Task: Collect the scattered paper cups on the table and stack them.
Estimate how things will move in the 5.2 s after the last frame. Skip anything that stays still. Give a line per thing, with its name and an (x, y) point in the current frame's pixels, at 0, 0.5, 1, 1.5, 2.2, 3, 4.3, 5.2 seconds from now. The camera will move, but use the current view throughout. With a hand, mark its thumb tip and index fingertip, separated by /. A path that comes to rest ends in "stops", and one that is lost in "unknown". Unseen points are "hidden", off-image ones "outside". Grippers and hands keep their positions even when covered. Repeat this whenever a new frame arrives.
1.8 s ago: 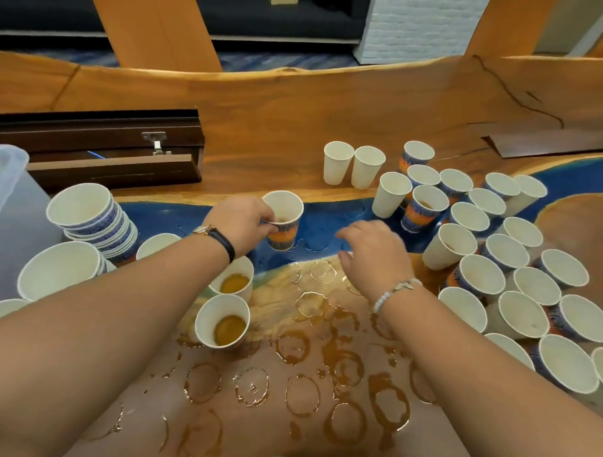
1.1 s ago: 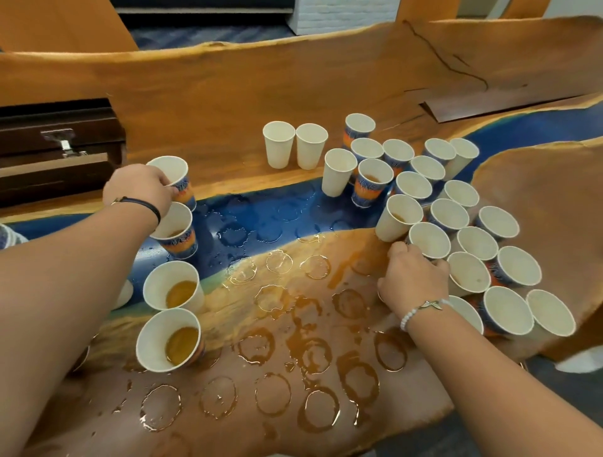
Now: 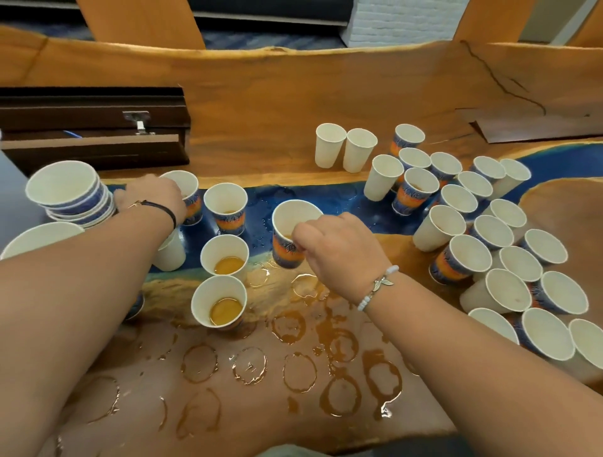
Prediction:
blue and orange paper cup: (293, 233) (300, 245) (299, 315) (183, 391) (143, 360) stops
blue and orange paper cup: (494, 326) (494, 326) (461, 360) (431, 348) (216, 397) hidden (198, 365) (198, 365)
white paper cup: (438, 228) (438, 228) (438, 228) (438, 228) (438, 228) (438, 228) (388, 226) (284, 293)
blue and orange paper cup: (462, 259) (462, 259) (462, 259) (462, 259) (462, 259) (456, 260) (437, 249) (273, 231)
left hand: (182, 208)/(167, 196) (289, 251)/(290, 241) (283, 324)/(282, 316) (171, 410)/(169, 398) (220, 420)/(228, 393) (316, 351)/(294, 320) (385, 235)/(377, 232) (290, 299)/(275, 297)
right hand: (315, 254)/(305, 247) (322, 249)/(316, 248) (429, 323)/(454, 301) (428, 341)/(432, 341) (245, 402)/(241, 401) (468, 289)/(473, 276) (458, 272)/(456, 261) (277, 236)/(271, 230)

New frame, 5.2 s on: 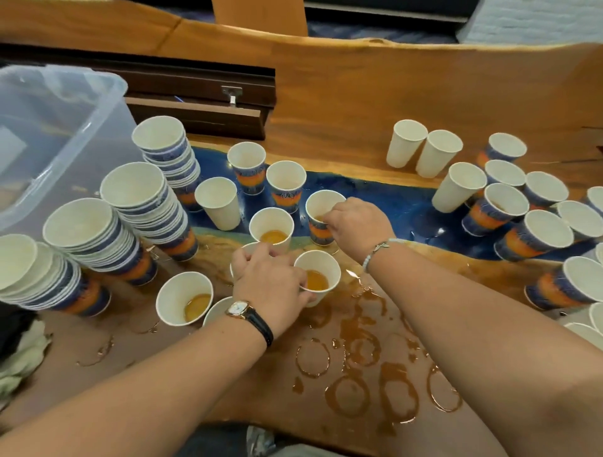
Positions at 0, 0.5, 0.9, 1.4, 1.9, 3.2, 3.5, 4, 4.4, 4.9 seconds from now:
white paper cup: (573, 352) (573, 352) (573, 352) (573, 352) (579, 351) (322, 336) (327, 341) stops
white paper cup: outside outside outside (601, 319) (602, 322) (361, 263) (373, 264) stops
blue and orange paper cup: outside outside outside outside outside outside outside (601, 412) (596, 403) (542, 349)
blue and orange paper cup: (567, 284) (567, 284) (567, 284) (567, 284) (567, 284) (567, 284) (567, 284) (567, 284) (566, 284) (532, 274)
left hand: (320, 282)/(307, 278) (377, 273)/(342, 238) (456, 248)/(437, 222) (544, 327)/(562, 315) (568, 349)/(563, 347) (310, 374)/(312, 370) (381, 371)/(358, 330) (554, 326)/(553, 302) (548, 299)/(552, 262) (524, 275)/(505, 269)
right hand: (325, 221)/(321, 214) (374, 225)/(373, 208) (555, 280)/(566, 285) outside (600, 338)/(583, 332) (362, 273)/(358, 259) (430, 278)/(424, 265) (592, 405)/(602, 405) (591, 447)/outside (547, 387)/(557, 384)

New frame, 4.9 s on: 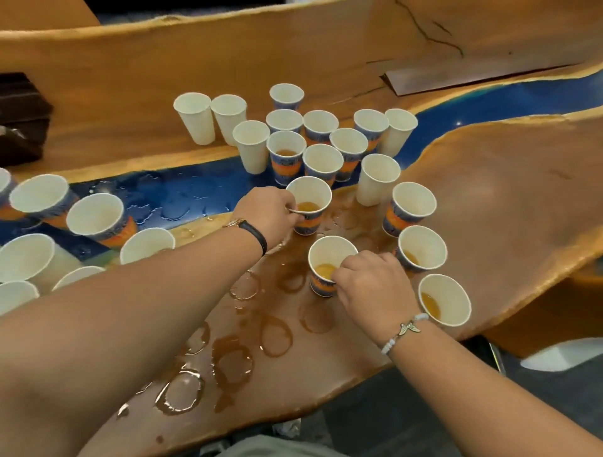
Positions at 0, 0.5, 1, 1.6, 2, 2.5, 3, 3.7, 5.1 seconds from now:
blue and orange paper cup: (330, 265) (225, 256) (207, 262) stops
blue and orange paper cup: (307, 204) (162, 190) (170, 199) stops
white paper cup: (253, 146) (253, 146) (253, 146) (255, 143) (259, 147) (228, 139) (138, 126) outside outside
blue and orange paper cup: (322, 163) (322, 163) (322, 163) (319, 165) (294, 182) (220, 212) stops
left hand: (303, 207)/(294, 207) (165, 192)/(148, 199) (174, 205)/(153, 209) (246, 152)/(247, 135) (242, 147)/(245, 147) (212, 131)/(210, 135) (92, 114)/(96, 113) outside outside
right hand: (343, 295)/(342, 289) (249, 289)/(244, 287) (200, 271)/(223, 259) (314, 172)/(316, 161) (294, 188)/(295, 183) (235, 221)/(224, 218) (113, 176)/(142, 101) outside outside

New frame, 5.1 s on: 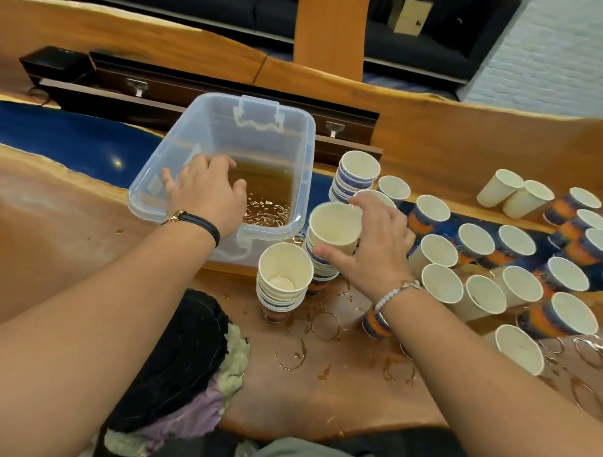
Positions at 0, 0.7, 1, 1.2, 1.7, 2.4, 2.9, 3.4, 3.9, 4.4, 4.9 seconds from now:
blue and orange paper cup: (376, 323) (384, 314) (388, 246) (338, 172) (226, 163) (243, 172) (312, 195) (293, 264) (286, 269) stops
blue and orange paper cup: (431, 340) (431, 340) (431, 340) (431, 340) (431, 340) (431, 340) (431, 340) (431, 340) (414, 343) (405, 277) (251, 142)
left hand: (239, 173)/(231, 162) (242, 175)/(226, 158) (315, 221)/(321, 164) (356, 248)/(340, 172) (222, 194)/(214, 144) (232, 189)/(231, 142) (245, 181)/(249, 145) (265, 188)/(264, 169) (265, 186)/(266, 169) (276, 187)/(268, 164) (263, 186)/(237, 134)
right hand: (314, 240)/(349, 195) (384, 325)/(380, 284) (390, 270)/(374, 197) (337, 198)/(333, 105) (273, 196)/(290, 176) (278, 177)/(284, 167) (328, 203)/(325, 208) (299, 285)/(297, 285) (405, 310)/(420, 302) (400, 277)/(402, 268) (285, 156)/(286, 134)

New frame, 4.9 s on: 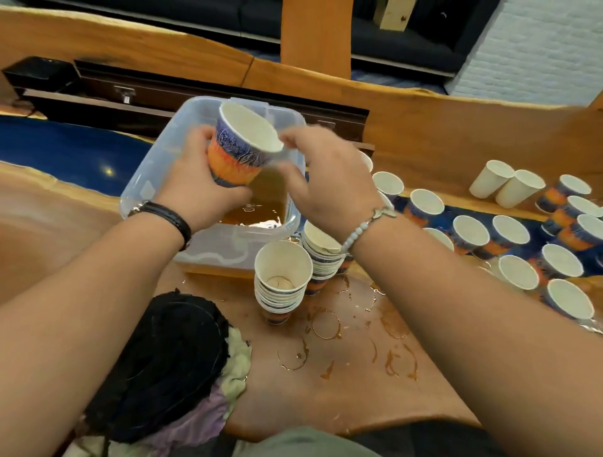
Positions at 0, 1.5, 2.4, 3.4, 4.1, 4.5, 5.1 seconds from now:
blue and orange paper cup: (241, 144) (340, 205) (330, 228) stops
blue and orange paper cup: hidden hidden (430, 267) (221, 179) (254, 163) (311, 154) (287, 249)
left hand: (256, 188)/(227, 137) (293, 187)/(277, 175) (325, 169)/(312, 141) (213, 211)/(217, 161) (261, 202)/(246, 148) (261, 175)/(239, 163) (264, 178)/(247, 177)
right hand: (276, 157)/(276, 134) (357, 219)/(347, 215) (435, 269)/(429, 269) (291, 196)/(296, 192) (291, 178)/(292, 191) (322, 173)/(321, 176) (299, 265)/(290, 260)

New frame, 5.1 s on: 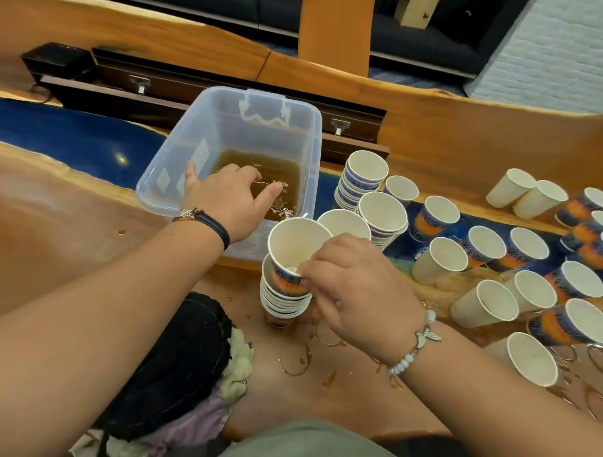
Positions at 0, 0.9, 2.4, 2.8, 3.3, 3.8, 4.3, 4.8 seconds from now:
white paper cup: (485, 303) (485, 303) (485, 303) (485, 303) (485, 303) (485, 303) (484, 296) (465, 133)
blue and orange paper cup: (297, 256) (288, 277) stops
white paper cup: (440, 260) (438, 260) (242, 188) (272, 157) (415, 160) (381, 212) stops
left hand: (277, 179)/(259, 177) (318, 176)/(313, 162) (225, 204)/(230, 174) (282, 191)/(269, 140) (354, 172)/(332, 129) (333, 176)/(322, 159) (397, 151)/(387, 130) (430, 187)/(396, 107)
right hand: (309, 274)/(300, 267) (448, 270)/(440, 260) (303, 200)/(302, 195) (307, 184)/(306, 183) (419, 164)/(424, 172) (407, 235)/(385, 200) (484, 293)/(478, 291) (437, 110)/(427, 107)

